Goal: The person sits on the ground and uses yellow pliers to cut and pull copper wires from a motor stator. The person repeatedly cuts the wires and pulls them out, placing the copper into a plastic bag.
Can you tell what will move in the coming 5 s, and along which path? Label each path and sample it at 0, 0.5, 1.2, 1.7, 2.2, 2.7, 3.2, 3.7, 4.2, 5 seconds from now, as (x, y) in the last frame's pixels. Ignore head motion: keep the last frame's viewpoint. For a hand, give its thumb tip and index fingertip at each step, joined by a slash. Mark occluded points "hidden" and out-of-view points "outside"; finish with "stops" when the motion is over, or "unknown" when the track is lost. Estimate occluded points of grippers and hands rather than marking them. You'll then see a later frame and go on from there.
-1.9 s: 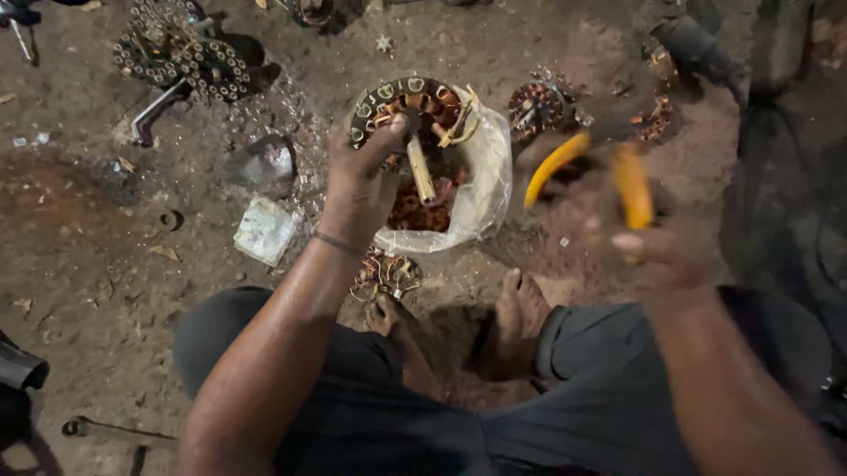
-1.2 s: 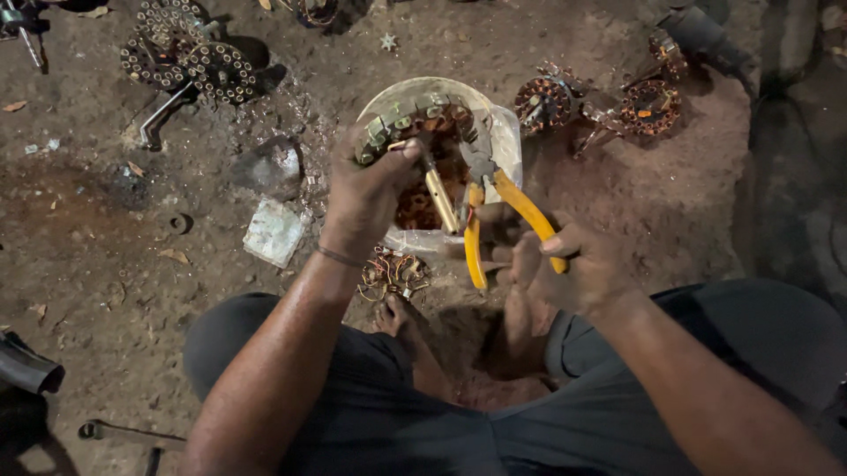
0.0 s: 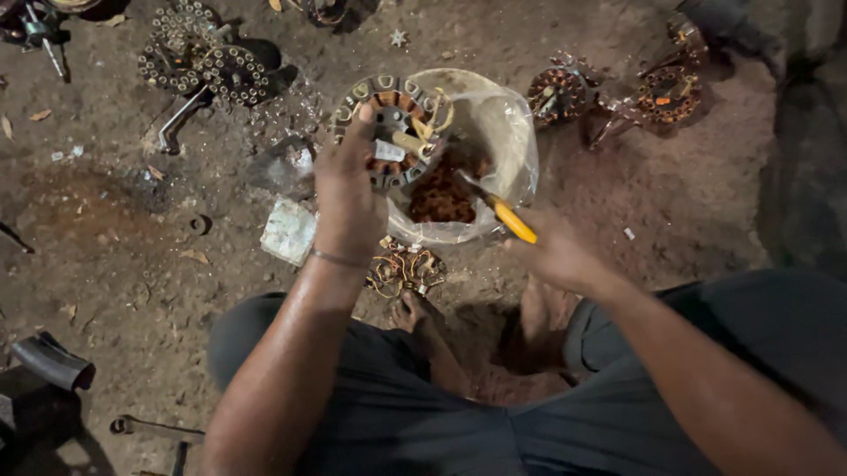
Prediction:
yellow-handled pliers: (500, 209) (483, 198) (484, 207) (496, 192) (515, 179) (475, 240) (544, 164) (518, 195) (544, 140) (500, 208)
copper-wound motor stator with shaft: (389, 132) (436, 127) (441, 132) (439, 129) (443, 132) (437, 156) (437, 155) (443, 147) (462, 139) (450, 152)
left hand: (365, 111)/(377, 105) (413, 154)/(423, 111) (404, 121)/(432, 108) (404, 125)/(418, 90) (421, 123)/(429, 95) (396, 123)/(438, 111) (419, 128)/(424, 110) (453, 139)/(437, 142) (434, 120)/(443, 105) (442, 138)/(433, 125)
right hand: (509, 246)/(508, 220) (501, 246)/(477, 230) (515, 242)/(506, 261) (497, 241)/(498, 244) (518, 212)/(532, 191) (509, 263)/(507, 289) (531, 206)/(523, 192) (511, 225)/(509, 176) (545, 191)/(556, 155) (504, 245)/(507, 239)

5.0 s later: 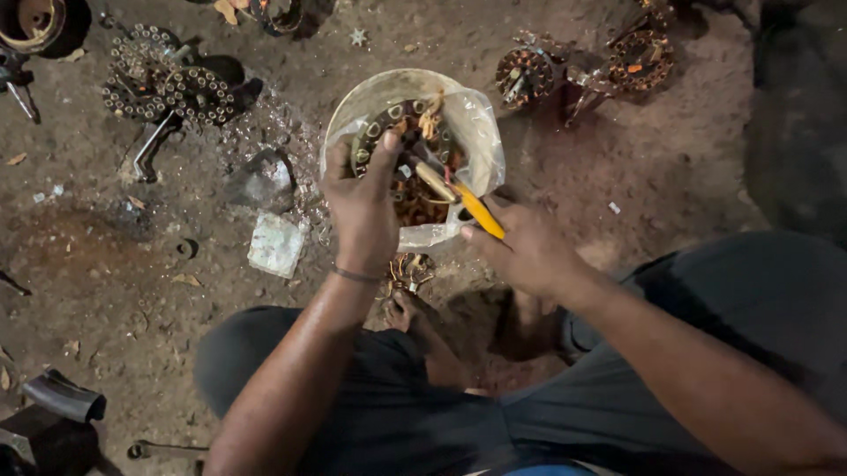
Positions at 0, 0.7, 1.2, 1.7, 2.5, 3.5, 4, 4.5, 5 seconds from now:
yellow-handled pliers: (466, 198) (448, 198) (449, 204) (463, 201) (455, 205) (442, 210) (458, 239) (453, 209) (448, 203)
left hand: (390, 138)/(382, 126) (356, 122)/(383, 116) (364, 132)/(369, 114) (361, 131)/(369, 122) (381, 152)/(376, 132) (352, 137)/(377, 122) (376, 156)/(387, 120) (360, 136)/(370, 118) (350, 131)/(378, 118)
right hand: (474, 234)/(479, 227) (461, 246)/(452, 235) (453, 262)/(445, 236) (462, 231)/(466, 214) (451, 240)/(458, 219) (447, 254)/(448, 257) (475, 270)/(478, 290) (453, 244)/(467, 239) (452, 247)/(451, 242)

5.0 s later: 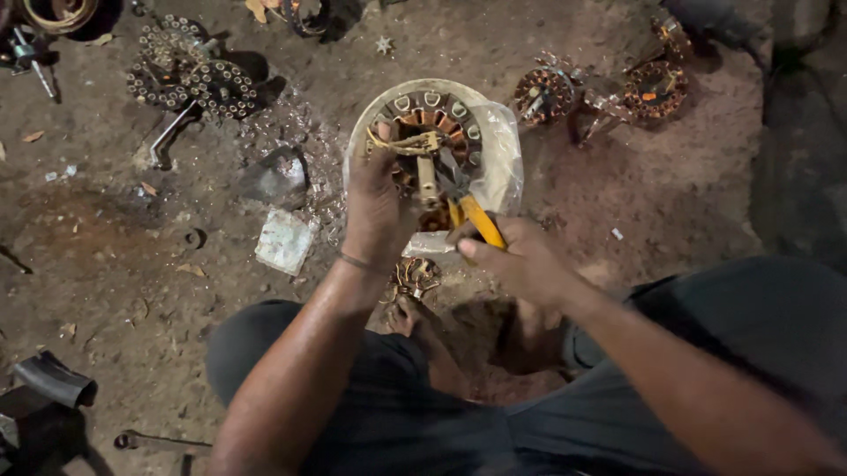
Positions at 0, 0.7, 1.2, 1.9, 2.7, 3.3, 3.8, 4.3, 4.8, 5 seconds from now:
yellow-handled pliers: (466, 206) (469, 224) (469, 219) (470, 209) (460, 226) (478, 214) (484, 215) (474, 251) (478, 217) (468, 226)
copper-wound motor stator with shaft: (423, 145) (429, 148) (424, 148) (423, 151) (421, 148) (421, 158) (428, 154) (427, 172) (428, 156) (424, 162)
left hand: (381, 126)/(408, 117) (380, 137)/(422, 118) (389, 134)/(410, 124) (395, 133)/(401, 122) (386, 128)/(395, 112) (386, 129)/(407, 131) (427, 145)/(418, 142) (378, 132)/(423, 121) (396, 137)/(408, 124) (391, 136)/(420, 133)
right hand: (467, 250)/(465, 245) (483, 259)/(475, 268) (471, 259)/(470, 262) (463, 252)/(484, 250) (456, 252)/(441, 251) (492, 247)/(477, 243) (481, 251)/(498, 244) (508, 280)/(512, 302) (467, 252)/(479, 229) (469, 266)/(469, 255)

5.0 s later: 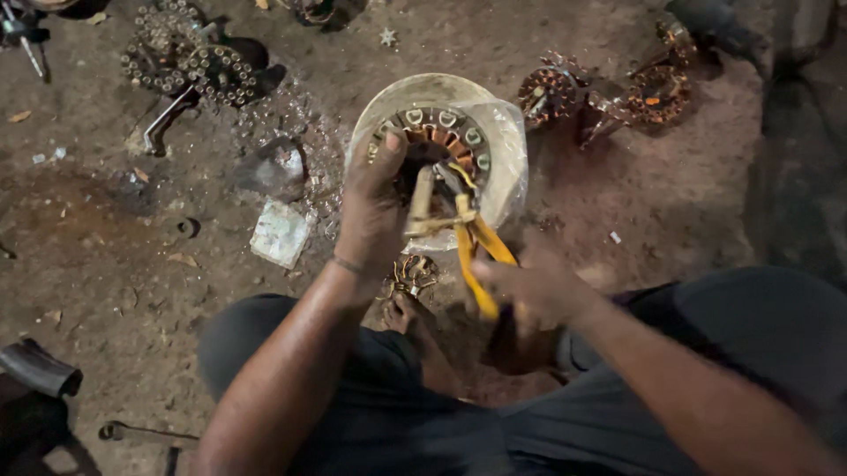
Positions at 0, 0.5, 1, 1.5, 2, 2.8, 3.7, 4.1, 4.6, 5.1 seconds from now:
yellow-handled pliers: (470, 227) (471, 218) (459, 227) (471, 235) (466, 238) (487, 226) (474, 226) (484, 227) (470, 241) (475, 227)
left hand: (398, 133)/(427, 132) (386, 130)/(400, 115) (382, 134)/(420, 124) (397, 139)/(409, 120) (387, 137)/(421, 129) (396, 149)/(399, 130) (389, 145)/(406, 134) (399, 146)/(404, 132) (371, 139)/(418, 120) (396, 147)/(405, 132)
right hand: (470, 268)/(470, 256) (458, 247)/(470, 236) (471, 271)/(464, 279) (473, 274)/(484, 281) (477, 282)/(472, 285) (478, 251)/(484, 228) (459, 252)/(468, 227) (471, 257)/(487, 242) (477, 282)/(470, 288) (465, 265)/(473, 255)

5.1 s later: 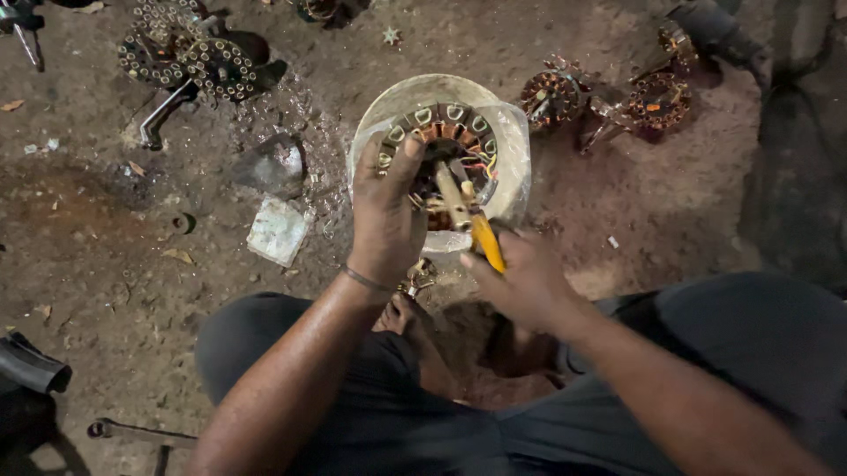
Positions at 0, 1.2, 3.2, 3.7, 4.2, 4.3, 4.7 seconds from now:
yellow-handled pliers: (479, 225) (482, 243) (506, 266) (528, 190) (497, 216) (492, 216) (499, 219)
copper-wound motor stator with shaft: (437, 159) (436, 168) (389, 136) (436, 157) (446, 158) stops
left hand: (406, 140)/(415, 126) (451, 172)/(429, 154) (335, 116)/(333, 80) (384, 111)/(402, 100) (423, 135)/(422, 127) (428, 134)/(423, 141) (440, 148)/(429, 145)
right hand: (469, 263)/(477, 253) (477, 274)/(476, 280) (527, 298)/(508, 257) (532, 230)/(530, 189) (517, 261)/(493, 248) (520, 262)/(490, 251) (531, 246)/(500, 246)

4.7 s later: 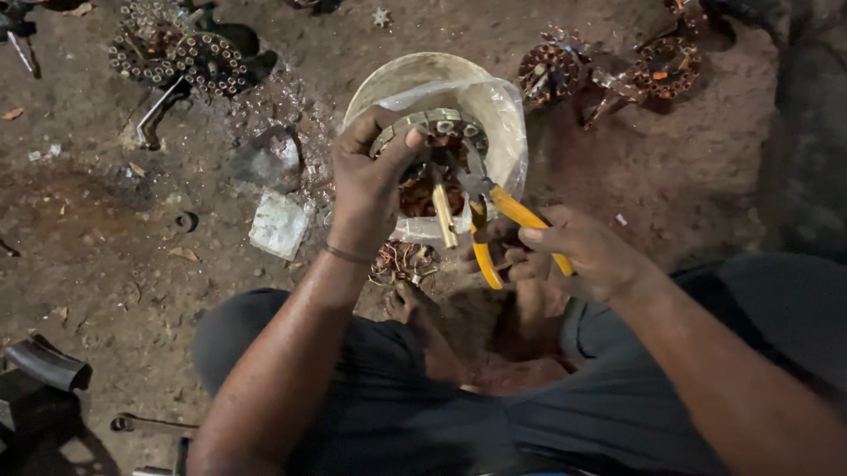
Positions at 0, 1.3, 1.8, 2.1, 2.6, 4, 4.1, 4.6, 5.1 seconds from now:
yellow-handled pliers: (492, 205) (481, 194) (476, 205) (476, 203) (485, 199) (483, 188) (482, 194) (479, 209) (478, 194)
copper-wound motor stator with shaft: (429, 148) (428, 153) (425, 150) (424, 150) (432, 142) (440, 161) (434, 162) (426, 160) (429, 171)
left hand: (422, 137)/(412, 134) (404, 123)/(418, 115) (401, 126)/(405, 116) (395, 128)/(402, 128) (414, 136)/(410, 133) (414, 182)/(430, 138) (412, 169)/(427, 133) (407, 142)/(410, 125) (412, 158)/(415, 130)
right hand: (526, 232)/(496, 232) (483, 231)/(478, 224) (489, 241)/(469, 237) (503, 246)/(465, 235) (492, 239)/(472, 244) (506, 217)/(501, 189) (488, 225)/(495, 203) (511, 233)/(487, 236) (485, 228)/(497, 196)

